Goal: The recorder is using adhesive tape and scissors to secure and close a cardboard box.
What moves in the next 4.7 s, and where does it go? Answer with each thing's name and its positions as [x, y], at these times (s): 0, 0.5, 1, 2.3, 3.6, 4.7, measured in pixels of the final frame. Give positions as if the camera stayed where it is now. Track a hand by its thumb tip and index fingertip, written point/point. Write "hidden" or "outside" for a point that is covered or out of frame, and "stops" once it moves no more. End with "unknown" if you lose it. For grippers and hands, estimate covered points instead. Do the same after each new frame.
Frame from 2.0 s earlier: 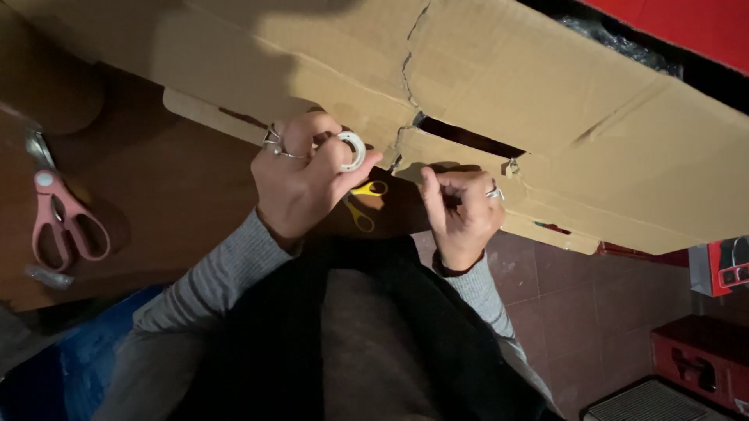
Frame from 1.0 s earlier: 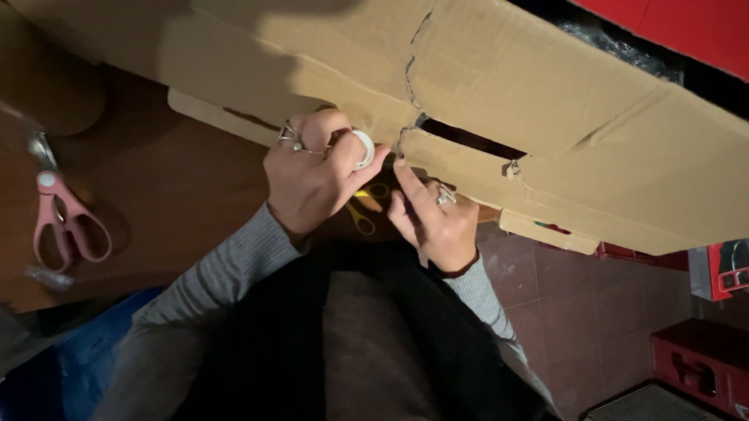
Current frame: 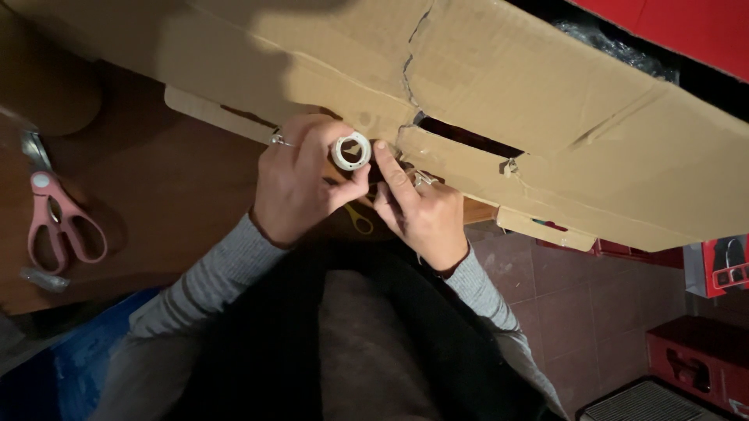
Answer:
small white-cored tape roll: [351, 151] [331, 148] [328, 139] [332, 142] [335, 145] [353, 182]
small yellow-handled scissors: [353, 210] [353, 210] [353, 210] [357, 202] [353, 188] [351, 198]
left hand: [363, 160]/[341, 130] [351, 150]/[326, 125] [359, 147]/[309, 122] [348, 161]/[323, 135] [349, 162]/[321, 142] [351, 209]/[333, 186]
right hand: [382, 185]/[380, 144] [384, 186]/[381, 143] [376, 185]/[370, 139] [383, 209]/[365, 190] [343, 216]/[341, 191] [385, 216]/[404, 202]

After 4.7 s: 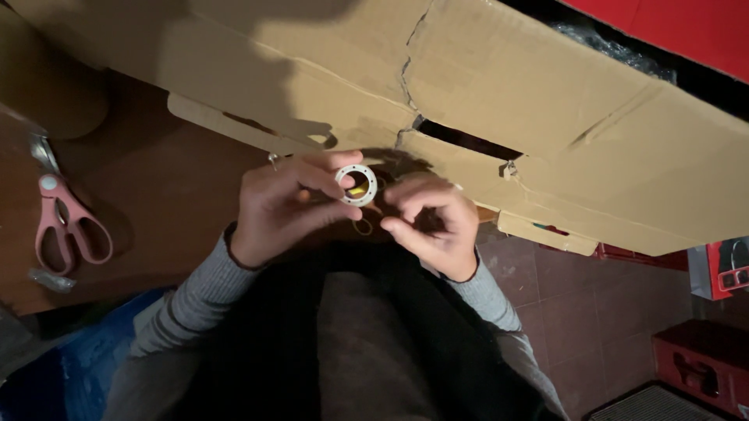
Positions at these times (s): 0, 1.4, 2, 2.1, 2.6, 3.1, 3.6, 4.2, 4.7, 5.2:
small white-cored tape roll: [356, 185] [366, 203] [331, 168] [330, 159] [338, 154] stops
left hand: [354, 212]/[336, 189] [369, 235]/[365, 213] [352, 180]/[323, 175] [356, 169]/[328, 164] [362, 157]/[340, 158] [360, 151]/[334, 153] [361, 150]/[336, 152] [355, 162]/[338, 147] [358, 167]/[333, 140] [355, 171]/[323, 140]
right hand: [388, 218]/[407, 206] [394, 211]/[434, 191] [445, 202]/[470, 204] [439, 195]/[456, 202] [434, 186]/[454, 191] [432, 174]/[451, 181] [411, 196]/[416, 192] [382, 192]/[381, 153] [366, 219]/[349, 202] [379, 215]/[362, 201]

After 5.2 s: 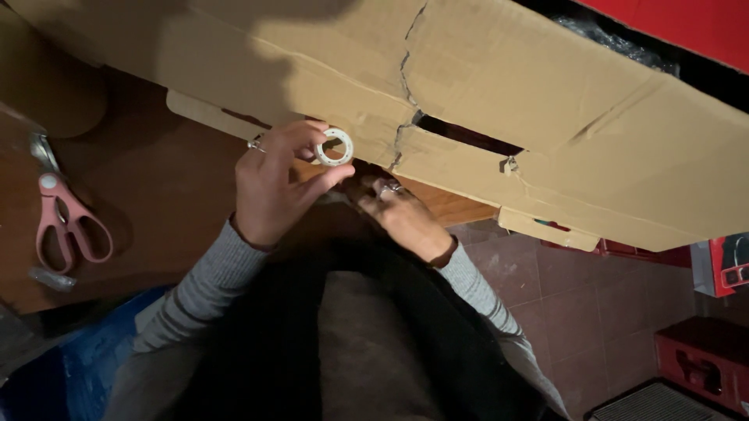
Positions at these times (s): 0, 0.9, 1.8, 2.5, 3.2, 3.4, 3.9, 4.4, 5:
small white-cored tape roll: [334, 147] [335, 150] [330, 150] [347, 173] [351, 178] [353, 181] [360, 194] [320, 169] [320, 152]
small yellow-handled scissors: [350, 199] [370, 205] [361, 186] [350, 209] stops
left hand: [349, 168]/[316, 137] [348, 171]/[320, 149] [345, 169]/[313, 149] [347, 200]/[332, 177] [356, 204]/[336, 185] [357, 208]/[340, 188] [366, 223]/[357, 196] [345, 184]/[312, 175] [347, 154]/[316, 158]
right hand: [377, 212]/[360, 198] [366, 234]/[364, 204] [352, 219]/[354, 194] [362, 227]/[350, 208] [379, 216]/[414, 197] [380, 206]/[419, 190] [391, 203]/[429, 187] [435, 199]/[456, 202] [426, 181]/[445, 186]

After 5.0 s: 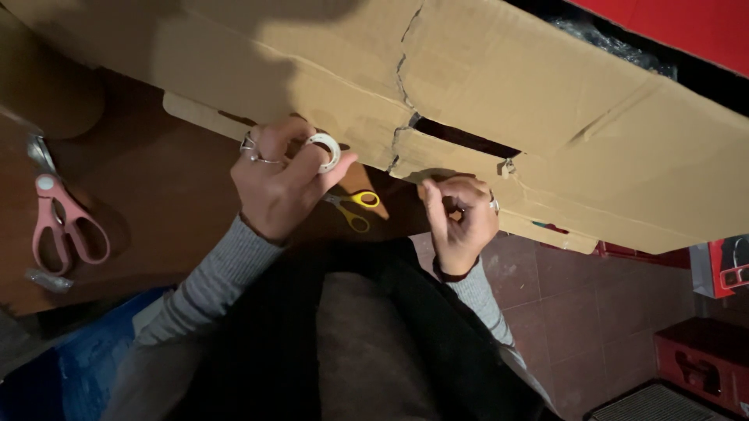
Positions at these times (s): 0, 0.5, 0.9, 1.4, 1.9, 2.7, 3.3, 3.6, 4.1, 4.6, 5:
small white-cored tape roll: [322, 153] [326, 149] [326, 147] [328, 147] [328, 148] [330, 147] [330, 148] [329, 156] [350, 183] [357, 189] [358, 195]
small yellow-handled scissors: [349, 205] [349, 205] [349, 205] [349, 205] [357, 210] [352, 194] [353, 186] [338, 207] [347, 207] stops
left hand: [349, 155]/[317, 159] [350, 151]/[316, 158] [351, 147]/[316, 158] [358, 156]/[323, 150] [335, 161]/[329, 147] [334, 161]/[326, 150] [335, 165]/[328, 149] [334, 176]/[321, 158] [346, 204]/[340, 188] [352, 210]/[352, 195] [356, 216]/[349, 203]
right hand: [426, 182]/[446, 187] [425, 176]/[445, 185] [439, 184]/[446, 203] [370, 217]/[359, 198] [384, 213]/[366, 193] [350, 222]/[344, 196] [349, 216]/[348, 193] [350, 218]/[342, 183] [382, 227]/[391, 211] [377, 206]/[417, 186] [387, 205]/[425, 182]

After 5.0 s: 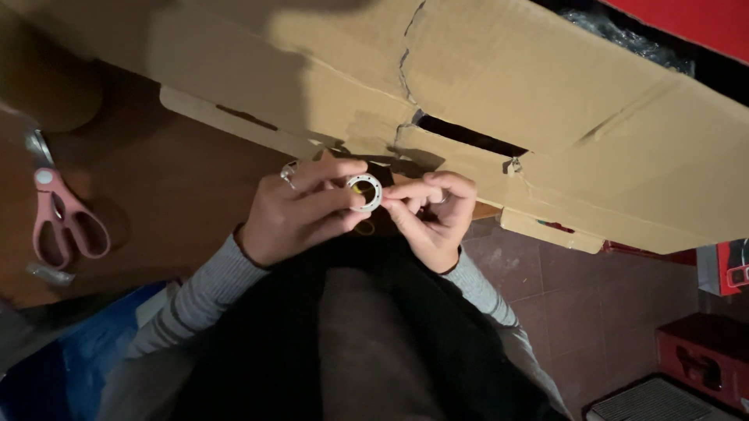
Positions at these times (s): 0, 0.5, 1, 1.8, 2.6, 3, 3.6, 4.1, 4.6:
small white-cored tape roll: [363, 193] [342, 185] [322, 154] [326, 150] [330, 144] [330, 144] [334, 144] [337, 150] [328, 152]
small yellow-handled scissors: [359, 214] [359, 214] [359, 214] [359, 214] [359, 214] [353, 199] [377, 204] [364, 188] [351, 201]
left hand: [360, 214]/[354, 201] [366, 201]/[326, 196] [350, 158]/[313, 164] [351, 148]/[322, 152] [357, 141]/[323, 145] [359, 153]/[324, 148] [345, 162]/[331, 142] [344, 167]/[335, 153] [337, 172]/[324, 154]
right hand: [391, 203]/[431, 180] [412, 203]/[442, 201] [434, 192]/[447, 197] [427, 176]/[447, 186] [377, 213]/[365, 193] [378, 210]/[357, 190] [370, 228]/[367, 199] [358, 222]/[350, 194] [353, 222]/[351, 190]

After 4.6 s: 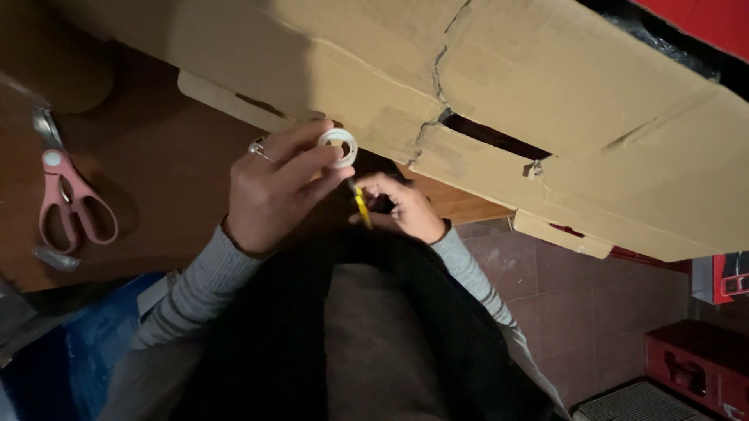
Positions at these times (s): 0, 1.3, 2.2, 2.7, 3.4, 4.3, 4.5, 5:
small white-cored tape roll: [337, 149] [380, 190] [371, 210] [334, 156] [341, 151] stops
left hand: [345, 169]/[333, 150] [373, 213]/[376, 197] [384, 239]/[356, 215] [362, 158]/[330, 162] [364, 147]/[336, 158] [366, 149]/[333, 146] [366, 148]/[329, 143] [364, 157]/[338, 149]
right hand: [358, 219]/[357, 187] [398, 208]/[442, 191] [410, 212]/[449, 202] [428, 193]/[445, 199] [416, 172]/[434, 185] [386, 206]/[386, 200] [370, 211]/[363, 192] [387, 213]/[384, 187]

